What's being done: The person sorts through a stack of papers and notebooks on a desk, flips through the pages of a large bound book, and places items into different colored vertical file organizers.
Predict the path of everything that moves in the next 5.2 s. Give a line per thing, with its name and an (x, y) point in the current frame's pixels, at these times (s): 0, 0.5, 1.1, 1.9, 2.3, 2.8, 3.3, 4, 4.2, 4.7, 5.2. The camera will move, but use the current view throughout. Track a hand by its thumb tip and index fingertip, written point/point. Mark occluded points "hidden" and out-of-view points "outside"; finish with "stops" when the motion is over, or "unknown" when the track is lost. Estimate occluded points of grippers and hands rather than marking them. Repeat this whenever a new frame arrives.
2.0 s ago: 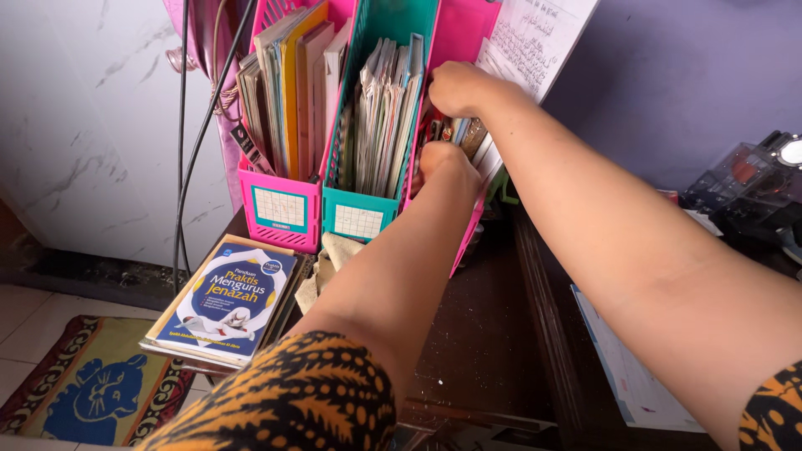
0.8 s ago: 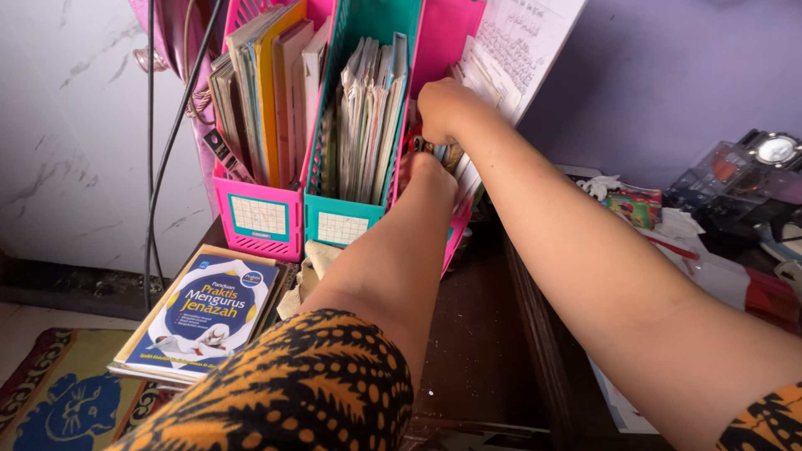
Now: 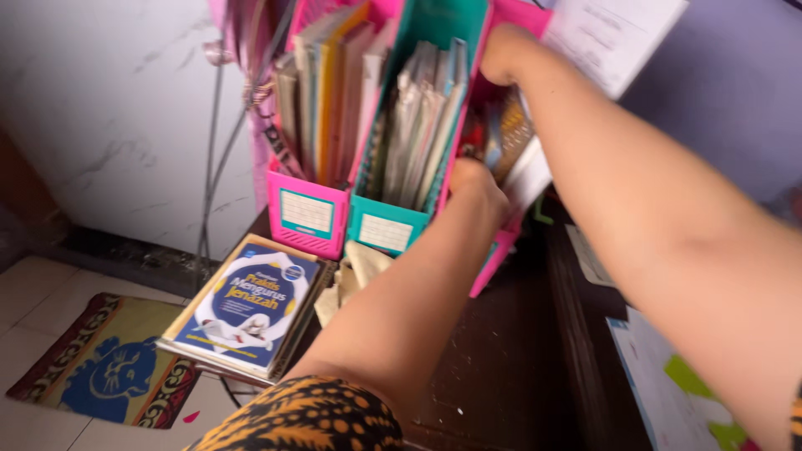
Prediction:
large white sheet with Arabic writing: (601, 50) (601, 50) (601, 50) (600, 50) (583, 73) (591, 64) (591, 64) (591, 64) (591, 64) (591, 64) (594, 55)
brown batik-patterned booklet: (514, 132) (514, 132) (514, 132) (511, 132) hidden hidden hidden (502, 113) (502, 113) (502, 113) (496, 144)
left hand: (481, 160)/(463, 182) (483, 164)/(469, 183) (485, 163)/(470, 179) (500, 166)/(477, 170) (467, 164)/(469, 124) (435, 185)/(430, 157) (432, 179)/(420, 151) (436, 183)/(418, 154) (442, 185)/(419, 156) (441, 168)/(429, 142) (479, 204)/(484, 184)
right hand: (488, 65)/(485, 62) (471, 87)/(469, 83) (477, 95)/(477, 90) (498, 96)/(497, 85) (500, 119)/(509, 92) (474, 125)/(483, 131) (474, 137)/(485, 130) (459, 146)/(465, 125) (459, 156)/(475, 127) (457, 180)/(478, 144) (504, 110)/(530, 84)

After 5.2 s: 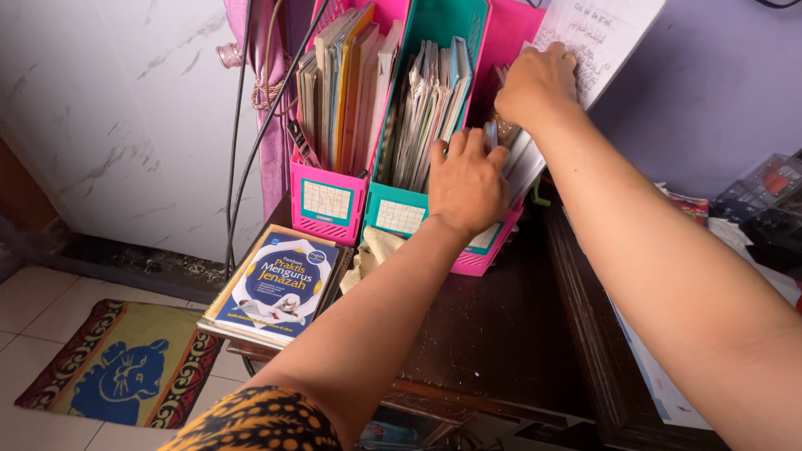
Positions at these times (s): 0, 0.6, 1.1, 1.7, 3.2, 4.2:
large white sheet with Arabic writing: (591, 44) (598, 41) (588, 46) (600, 45) (607, 60) (619, 87)
brown batik-patterned booklet: (506, 128) (506, 129) (507, 130) (515, 130) (529, 135) (531, 144)
left hand: (497, 180)/(500, 161) (494, 175)/(492, 156) (490, 165)/(491, 158) (505, 172)/(497, 150) (546, 195)/(516, 118) (591, 269)/(581, 205)
right hand: (511, 97)/(534, 72) (501, 99)/(523, 83) (498, 114)/(520, 53) (513, 140)/(533, 118) (580, 108)/(574, 131) (682, 260)/(760, 272)

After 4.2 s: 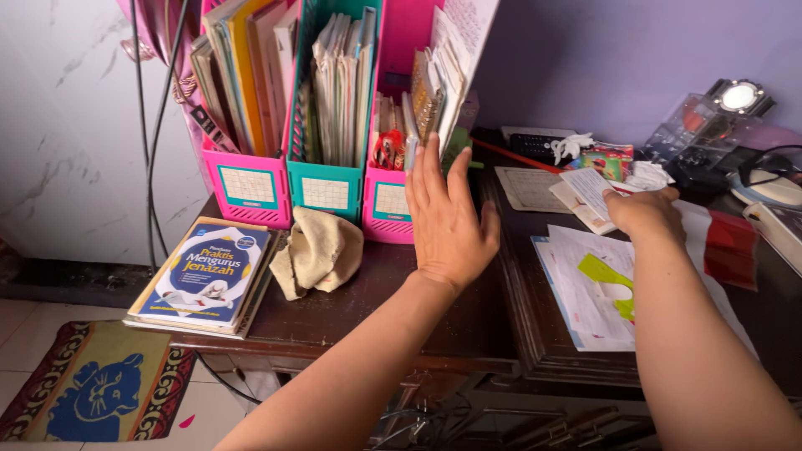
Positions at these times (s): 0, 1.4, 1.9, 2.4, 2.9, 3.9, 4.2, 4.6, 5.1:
beige cloth: (318, 253) (318, 253) (320, 255) (386, 232) (480, 186) (445, 225) (401, 229) (402, 235) (364, 196)
bundle of small white cards and booklets: (591, 198) (364, 230) (231, 247) (346, 193) (376, 220) (411, 194) (368, 169) (356, 230) (360, 230)
left hand: (488, 207)/(461, 146) (346, 242)/(355, 235) (205, 256)/(215, 254) (350, 212)/(362, 213) (352, 216)/(361, 216) (400, 213)/(366, 174) (379, 179)/(424, 183) (330, 206)/(399, 201) (347, 193)/(394, 186)
right hand: (604, 195)/(675, 196) (412, 228)/(395, 233) (312, 257)/(316, 244) (356, 215)/(350, 200) (477, 123)/(504, 119) (447, 161)/(419, 162) (404, 174)/(380, 159) (413, 180)/(381, 184) (360, 208)/(372, 209)

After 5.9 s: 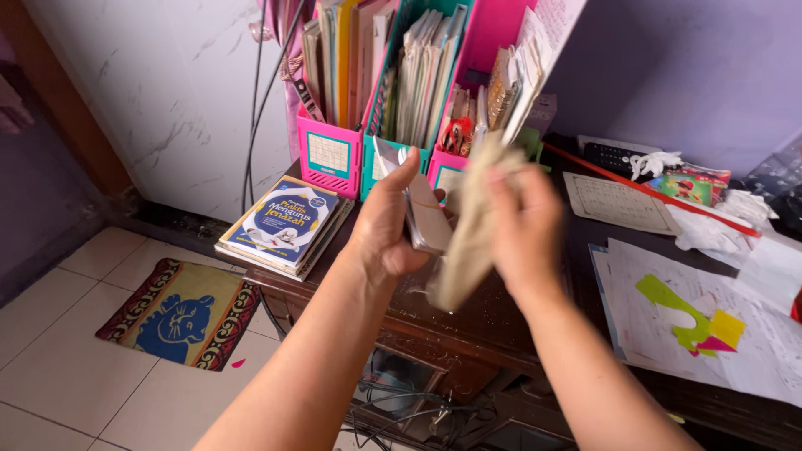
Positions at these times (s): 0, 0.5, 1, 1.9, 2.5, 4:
beige cloth: (471, 223) (456, 251) (470, 228) (448, 210) (422, 264) (422, 264)
bundle of small white cards and booklets: (416, 203) (411, 196) (432, 172) (347, 172) (319, 201) (286, 222)
left hand: (408, 144)/(441, 177) (397, 154)/(423, 171) (410, 160)/(440, 179) (358, 182)/(345, 173) (320, 204)/(256, 166) (394, 157)/(392, 144)
right hand: (492, 172)/(490, 174) (437, 190)/(430, 186) (464, 165)/(468, 145) (421, 149)/(430, 138) (329, 201)/(325, 201) (551, 26)/(544, 15)

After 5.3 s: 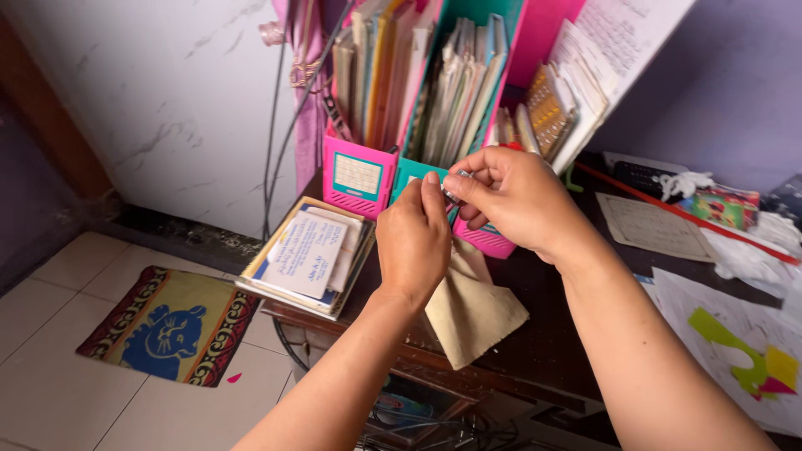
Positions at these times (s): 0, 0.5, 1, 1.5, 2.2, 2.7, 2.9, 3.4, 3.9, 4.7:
small glass perfume vial: (451, 192) (427, 124) hidden hidden hidden hidden hidden hidden hidden hidden
left hand: (432, 175)/(439, 200) (397, 201)/(371, 169) (399, 225)/(372, 194) (400, 225)/(377, 198) (408, 228)/(384, 200) (408, 230)/(383, 203) (408, 231)/(381, 204) (405, 233)/(378, 205) (405, 233)/(377, 205) (407, 225)/(380, 203)
right hand: (451, 184)/(450, 180) (433, 120)/(434, 105) (421, 167)/(422, 153) (410, 177)/(410, 164) (404, 175)/(398, 187) (401, 178)/(400, 189) (398, 179)/(398, 191) (397, 175)/(396, 190) (400, 175)/(399, 187) (412, 177)/(412, 180)

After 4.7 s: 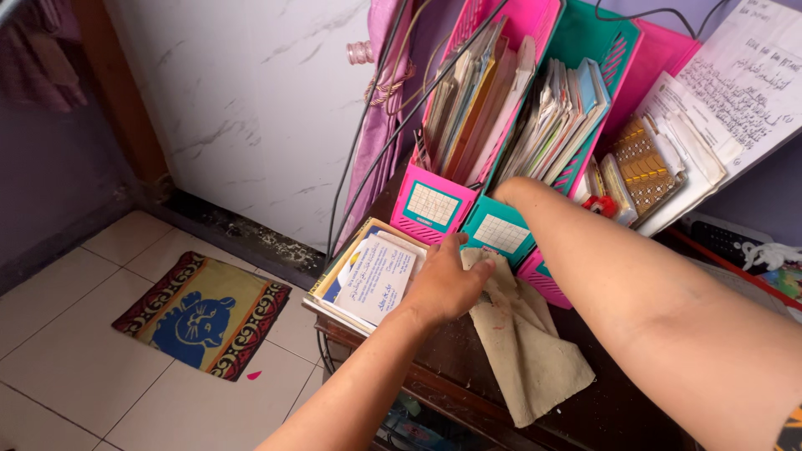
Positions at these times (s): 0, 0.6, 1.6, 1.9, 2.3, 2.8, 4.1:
left hand: (490, 262)/(458, 233) (525, 266)/(510, 269) (519, 296)/(508, 281) (516, 295)/(509, 276) (519, 295)/(509, 282) (527, 302)/(511, 286) (521, 290)/(509, 276)
right hand: (481, 205)/(479, 208) (522, 140)/(518, 147) (521, 203)/(519, 215) (513, 197)/(515, 201) (509, 232)/(509, 232) (483, 225)/(487, 226) (487, 220)/(496, 223)

